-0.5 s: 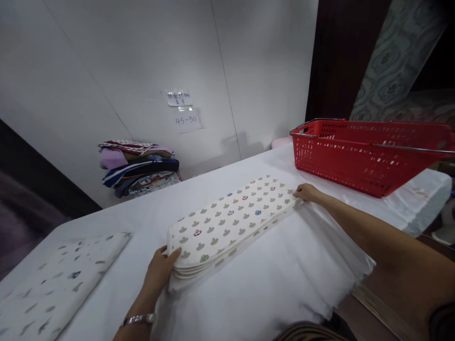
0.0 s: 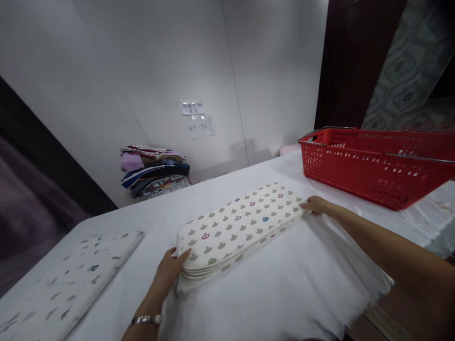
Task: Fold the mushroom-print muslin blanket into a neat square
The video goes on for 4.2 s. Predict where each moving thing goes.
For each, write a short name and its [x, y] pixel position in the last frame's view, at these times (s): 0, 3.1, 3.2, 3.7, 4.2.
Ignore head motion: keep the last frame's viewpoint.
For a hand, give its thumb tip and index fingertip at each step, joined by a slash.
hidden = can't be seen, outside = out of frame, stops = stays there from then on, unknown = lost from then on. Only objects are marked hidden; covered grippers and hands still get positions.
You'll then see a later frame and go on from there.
mushroom-print muslin blanket: [242, 228] [250, 227] stops
left hand: [189, 248]/[175, 248] [187, 234]/[181, 238] [190, 245]/[179, 244] [193, 267]/[191, 260] [205, 280]/[210, 276]
right hand: [300, 206]/[307, 209] [248, 218]/[246, 209] [247, 225]/[245, 215] [254, 229]/[250, 227] [242, 260]/[237, 262]

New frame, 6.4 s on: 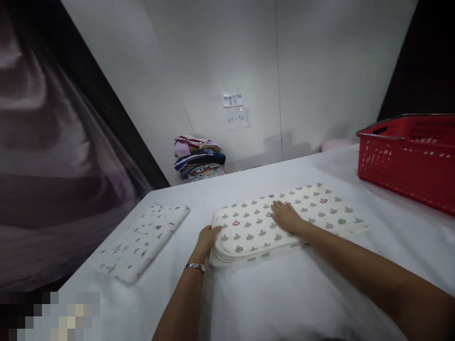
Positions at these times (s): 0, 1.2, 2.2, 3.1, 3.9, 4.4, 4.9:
right hand: [270, 213]/[267, 209] [337, 231]/[328, 227] [316, 235]/[308, 234] [310, 235]/[303, 239] [308, 237]/[302, 241] [308, 240]/[302, 241] [309, 236]/[302, 238]

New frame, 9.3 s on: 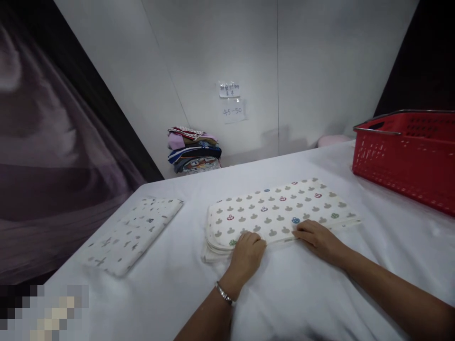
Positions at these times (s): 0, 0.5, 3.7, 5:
mushroom-print muslin blanket: [278, 215] [275, 216] [292, 210] [306, 205]
left hand: [263, 244]/[267, 250] [256, 242]/[258, 229] [282, 165]/[277, 168] [296, 206]/[289, 197]

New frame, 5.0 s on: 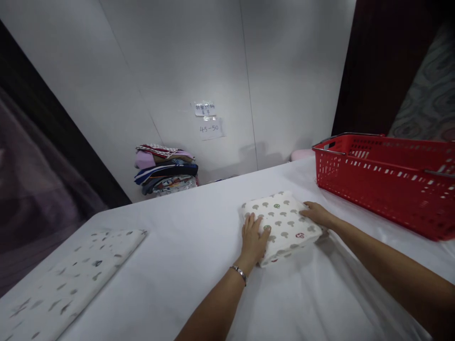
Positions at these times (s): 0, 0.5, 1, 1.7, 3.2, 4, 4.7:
mushroom-print muslin blanket: [280, 224] [280, 223] [244, 247] [244, 244] [238, 243] stops
left hand: [269, 228]/[263, 218] [261, 223]/[253, 219] [220, 225]/[217, 218] [224, 217]/[223, 213] [239, 281]/[238, 280] [239, 287]/[238, 283] [231, 290]/[235, 290]
right hand: [300, 212]/[299, 206] [301, 212]/[305, 212] [285, 255]/[283, 255] [269, 236]/[269, 226] [271, 254]/[265, 253] [281, 258]/[271, 255] [280, 251]/[275, 246]

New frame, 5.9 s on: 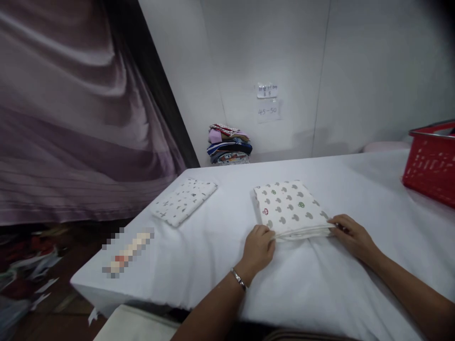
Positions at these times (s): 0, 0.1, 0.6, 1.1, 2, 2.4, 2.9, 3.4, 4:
mushroom-print muslin blanket: [289, 207] [289, 208] [289, 208] [290, 209] [290, 212] [293, 211] [286, 200] [284, 195] [283, 198]
left hand: [271, 239]/[276, 237] [270, 230]/[274, 231] [288, 241]/[284, 221] [286, 208]/[282, 199] [280, 205]/[272, 195] [263, 192]/[254, 191] [261, 182]/[254, 178] unknown
right hand: [331, 227]/[328, 224] [330, 228]/[327, 224] [316, 216]/[308, 205] [302, 214]/[300, 202] [289, 198]/[289, 189] [296, 189]/[298, 182] unknown

